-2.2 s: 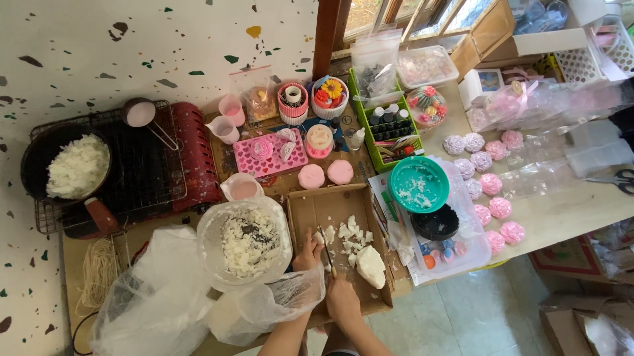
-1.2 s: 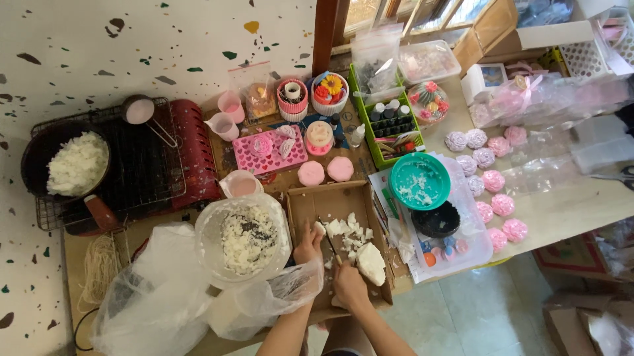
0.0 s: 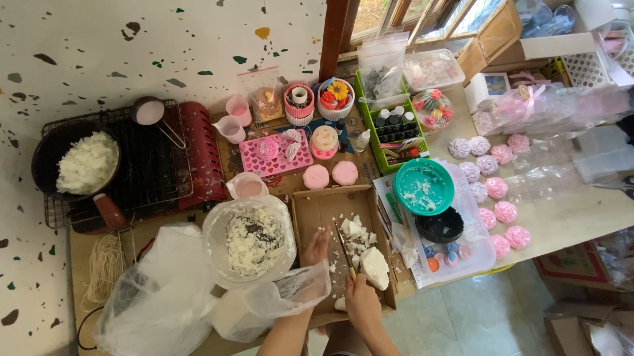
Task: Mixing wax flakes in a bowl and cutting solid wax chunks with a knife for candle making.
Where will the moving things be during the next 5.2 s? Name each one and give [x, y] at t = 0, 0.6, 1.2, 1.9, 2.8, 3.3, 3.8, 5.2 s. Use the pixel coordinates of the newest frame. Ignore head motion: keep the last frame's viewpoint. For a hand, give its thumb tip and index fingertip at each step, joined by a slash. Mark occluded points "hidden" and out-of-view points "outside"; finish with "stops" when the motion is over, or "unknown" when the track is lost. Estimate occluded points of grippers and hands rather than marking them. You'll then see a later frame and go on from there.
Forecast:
kitchen knife with wooden handle: [349, 263] [344, 262] [340, 256] [338, 258] [340, 256] [337, 257] [341, 259] [342, 261]
left hand: [322, 242]/[323, 232] [322, 242]/[317, 219] [320, 239]/[319, 218] [317, 240]/[317, 219] [321, 230]/[307, 217] [321, 231]/[309, 217] [316, 231]/[306, 218] [321, 241]/[303, 224]
right hand: [349, 278]/[356, 285] [345, 274]/[353, 281] [342, 269]/[347, 275] [340, 269]/[344, 277] [338, 267]/[343, 276] [337, 268]/[344, 276] [340, 269]/[346, 278] [343, 273]/[350, 283]

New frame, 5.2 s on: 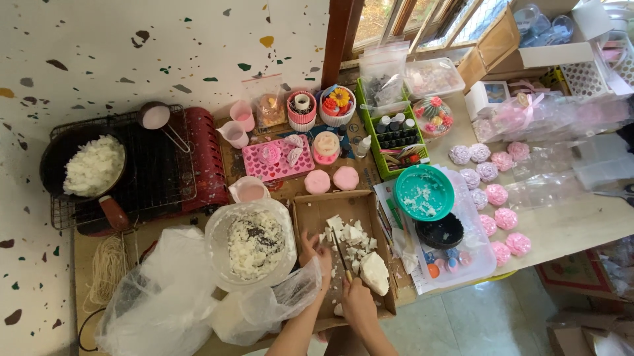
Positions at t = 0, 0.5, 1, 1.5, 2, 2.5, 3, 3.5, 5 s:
left hand: [324, 245]/[307, 228] [326, 246]/[309, 224] [323, 243]/[312, 215] [319, 247]/[308, 221] [320, 251]/[307, 225] [320, 254]/[307, 228] [324, 257]/[308, 233] [324, 256]/[311, 233] [325, 265]/[316, 246]

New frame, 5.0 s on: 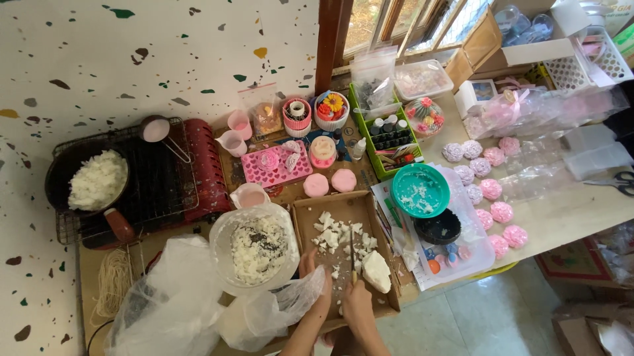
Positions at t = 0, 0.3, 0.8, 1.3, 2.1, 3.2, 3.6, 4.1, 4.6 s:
kitchen knife with wooden handle: [353, 264] [343, 267] [348, 267] [344, 276] [340, 273] [334, 275] [342, 274] [343, 274] [401, 298]
left hand: [324, 268]/[314, 250] [324, 269]/[316, 252] [319, 266]/[316, 254] [319, 268]/[316, 256] [317, 268]/[313, 257] [315, 272]/[312, 260] [315, 272]/[310, 261] [316, 273]/[313, 261] [315, 287]/[318, 263]
right hand: [348, 282]/[352, 290] [345, 285]/[351, 289] [350, 284]/[357, 290] [349, 291]/[356, 298] [340, 290]/[345, 297] [333, 293]/[337, 300] [346, 294]/[354, 299] [350, 292]/[359, 296] [396, 316]/[401, 319]

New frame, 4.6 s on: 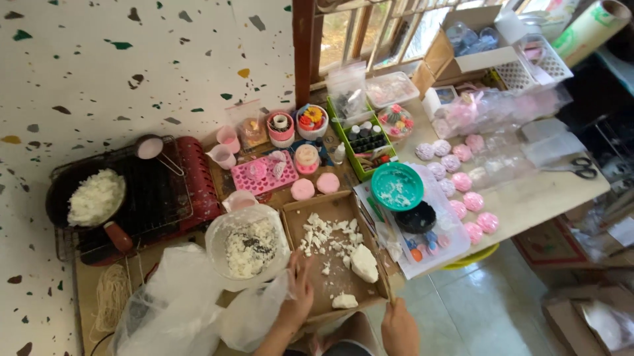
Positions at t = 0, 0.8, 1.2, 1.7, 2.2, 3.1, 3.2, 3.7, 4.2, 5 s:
kitchen knife with wooden handle: [389, 289] [380, 261] [382, 259] [368, 271] [352, 283] [347, 276] [346, 280] [345, 284] [349, 282] [342, 289]
small white wax chunk: [344, 302] [344, 302] [344, 302] [335, 268] [335, 251] [323, 255] [323, 256] stops
left hand: [307, 283]/[307, 259] [310, 296]/[301, 288] [303, 296]/[302, 295] [303, 297]/[304, 297] [302, 295]/[301, 294] [321, 258]/[313, 260] [322, 258]/[313, 260] [323, 258]/[313, 261] [324, 257]/[312, 258] [319, 261]/[312, 248]
right hand: [386, 305]/[391, 309] [385, 294]/[393, 295] [378, 289]/[389, 291] [368, 285]/[381, 288] [359, 299]/[366, 304] [354, 292]/[361, 296] [354, 294]/[361, 298] [352, 298]/[359, 303] [353, 296]/[360, 304] [349, 303]/[356, 307]

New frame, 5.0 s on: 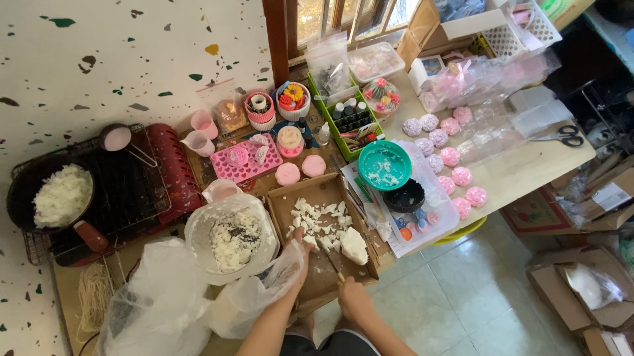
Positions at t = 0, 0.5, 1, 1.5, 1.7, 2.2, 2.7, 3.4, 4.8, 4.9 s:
kitchen knife with wooden handle: [335, 268] [334, 266] [331, 269] [330, 268] [329, 268] [327, 268] [334, 269] [333, 257] [327, 258] [326, 259]
left hand: [310, 243]/[302, 229] [317, 244]/[305, 226] [311, 243]/[306, 230] [307, 244]/[304, 231] [305, 243]/[305, 235] [304, 245]/[302, 230] [299, 258]/[292, 241] [277, 279]/[272, 264] [291, 272]/[287, 262] [290, 275]/[286, 265]
right hand: [342, 281]/[349, 286] [336, 283]/[344, 288] [335, 285]/[343, 290] [335, 285]/[342, 288] [334, 284]/[342, 288] [336, 289]/[341, 289] [339, 284]/[347, 289] [337, 268]/[346, 272] [330, 277]/[336, 281] [330, 279]/[335, 281]

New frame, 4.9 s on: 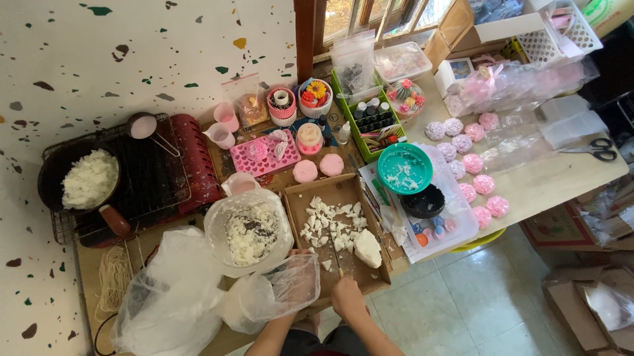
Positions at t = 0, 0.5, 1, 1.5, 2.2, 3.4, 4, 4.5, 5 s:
kitchen knife with wooden handle: [338, 262] [343, 278] [343, 276] [347, 271] [370, 284] [361, 256] [358, 264] stops
large white wax chunk: [368, 248] [368, 248] [368, 248] [368, 248] [350, 264] [332, 246] [341, 251] stops
left hand: [301, 275]/[298, 265] [271, 310]/[268, 297] [261, 345]/[258, 331] [266, 343]/[263, 329] [275, 324]/[271, 312] [329, 261]/[313, 244] [335, 252]/[315, 237] stops
right hand: [341, 282]/[346, 285] [344, 295]/[348, 303] [343, 298]/[350, 300] [352, 290]/[358, 292] [365, 308]/[373, 308] [371, 275]/[377, 277] [364, 277]/[370, 283] stops

